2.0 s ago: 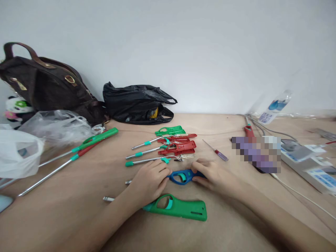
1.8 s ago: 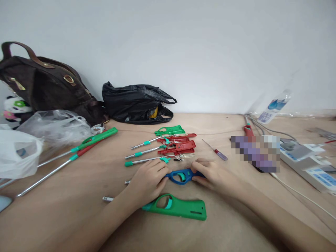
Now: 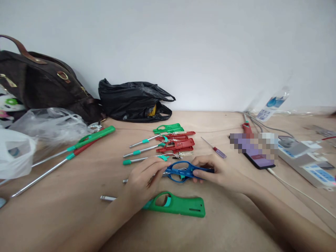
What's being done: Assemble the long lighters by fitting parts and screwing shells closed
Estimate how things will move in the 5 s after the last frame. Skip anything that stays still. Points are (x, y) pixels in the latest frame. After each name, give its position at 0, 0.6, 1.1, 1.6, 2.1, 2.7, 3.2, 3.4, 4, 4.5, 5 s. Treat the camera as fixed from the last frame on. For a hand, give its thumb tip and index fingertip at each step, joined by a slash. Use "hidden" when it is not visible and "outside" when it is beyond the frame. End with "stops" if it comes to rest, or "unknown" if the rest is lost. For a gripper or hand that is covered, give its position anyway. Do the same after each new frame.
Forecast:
left hand: (163, 167)/(172, 166) (164, 166)/(173, 166) (163, 166)/(172, 166) (164, 167)/(174, 166) (164, 167)/(174, 166) (165, 168)/(174, 167) (165, 174)/(172, 169) (166, 177)/(171, 171) (166, 176)/(170, 172) (166, 174)/(169, 174) (166, 174)/(169, 175)
right hand: (191, 174)/(191, 179) (191, 174)/(190, 175) (190, 174)/(191, 175) (194, 165)/(193, 173) (194, 163)/(193, 171) (194, 165)/(190, 169) (191, 173)/(183, 166) (191, 174)/(185, 168) stops

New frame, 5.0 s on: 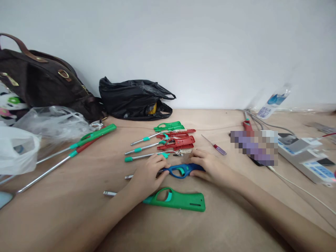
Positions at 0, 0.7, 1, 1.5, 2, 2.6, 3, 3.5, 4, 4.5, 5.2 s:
blue long lighter: (181, 171) (180, 170) (180, 171) (181, 171) (179, 171) (177, 170) (178, 176) (175, 173) (180, 164) (178, 171) (177, 175)
left hand: (167, 171)/(169, 171) (166, 171)/(169, 171) (166, 171)/(170, 171) (167, 172)/(169, 172) (167, 170)/(169, 173) (162, 167)/(172, 169) (162, 176)/(177, 177) (170, 172)/(178, 174) (146, 160)/(149, 157) (164, 169)/(167, 174) (163, 173)/(169, 180)
right hand: (190, 172)/(186, 166) (190, 169)/(183, 164) (190, 170)/(184, 166) (190, 173)/(185, 166) (189, 176)/(185, 167) (186, 176)/(187, 173) (179, 182)/(184, 178) (179, 177)/(184, 176) (184, 168)/(189, 166) (181, 176)/(187, 175) (180, 177)/(185, 179)

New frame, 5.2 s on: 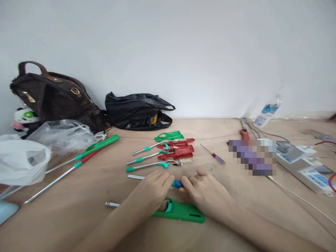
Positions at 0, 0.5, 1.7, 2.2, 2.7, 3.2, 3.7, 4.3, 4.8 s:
blue long lighter: (177, 184) (174, 172) (175, 180) (174, 179) (176, 181) stops
small red and purple screwdriver: (214, 155) (214, 155) (214, 155) (214, 155) (214, 155) (214, 155) (214, 155) (214, 155) (214, 148)
left hand: (164, 182)/(170, 189) (158, 171)/(164, 172) (173, 181)/(178, 183) (173, 181)/(177, 182) (178, 184)/(179, 185) stops
right hand: (180, 186)/(186, 188) (187, 176)/(191, 173) (221, 164)/(216, 170) (215, 164)/(213, 170) (190, 171)/(189, 175) (189, 172)/(187, 175) (188, 174)/(186, 177) (195, 162)/(194, 164) (220, 149)/(220, 150)

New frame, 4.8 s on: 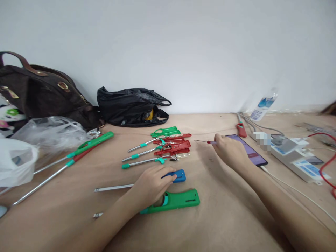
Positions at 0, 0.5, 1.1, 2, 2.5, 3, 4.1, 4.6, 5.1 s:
small red and purple screwdriver: (209, 142) (192, 157) (191, 158) (189, 153) (190, 154) (190, 155) (185, 162) (186, 160) (187, 160)
right hand: (216, 143)/(216, 144) (196, 154)/(193, 152) (195, 156)/(192, 154) (190, 148)/(186, 144) (193, 149)/(188, 146) (189, 156)/(186, 155) (183, 154)/(188, 154) (189, 154)/(190, 155) (190, 152)/(189, 153)

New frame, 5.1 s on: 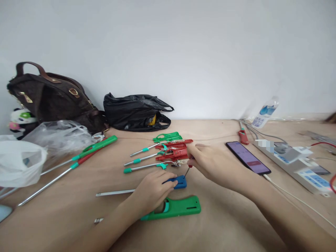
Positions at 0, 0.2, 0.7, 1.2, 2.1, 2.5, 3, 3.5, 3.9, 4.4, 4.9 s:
right hand: (193, 158)/(191, 159) (187, 161)/(195, 164) (185, 163)/(194, 163) (189, 159)/(193, 163) (191, 163)/(194, 165) (192, 162)/(193, 164) (189, 161)/(193, 165) (190, 159)/(196, 162) (193, 158)/(195, 160) (193, 158)/(196, 165) (189, 162)/(192, 166)

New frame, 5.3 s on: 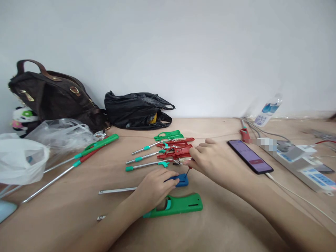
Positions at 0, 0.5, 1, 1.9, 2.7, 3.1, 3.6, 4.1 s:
blue long lighter: (176, 181) (177, 180) (176, 181) (176, 180) (177, 185) (176, 192) (177, 193) (167, 193)
green long lighter: (173, 205) (173, 205) (173, 205) (173, 205) (169, 203) (171, 210) (172, 211) (168, 212)
small red and purple screwdriver: (190, 167) (190, 166) (191, 165) (194, 161) hidden hidden hidden hidden
left hand: (176, 183)/(178, 186) (175, 183)/(177, 185) (175, 183)/(178, 185) (174, 183)/(178, 186) (168, 213)/(187, 188) (170, 222)/(188, 197) (172, 225)/(190, 197) (172, 176)/(176, 161)
right hand: (190, 158)/(196, 162) (193, 159)/(197, 160) (193, 160)/(195, 161) (190, 161)/(198, 162) (207, 149)/(207, 148) (192, 151)/(184, 146) (193, 151)/(185, 146) (192, 148)/(186, 142)

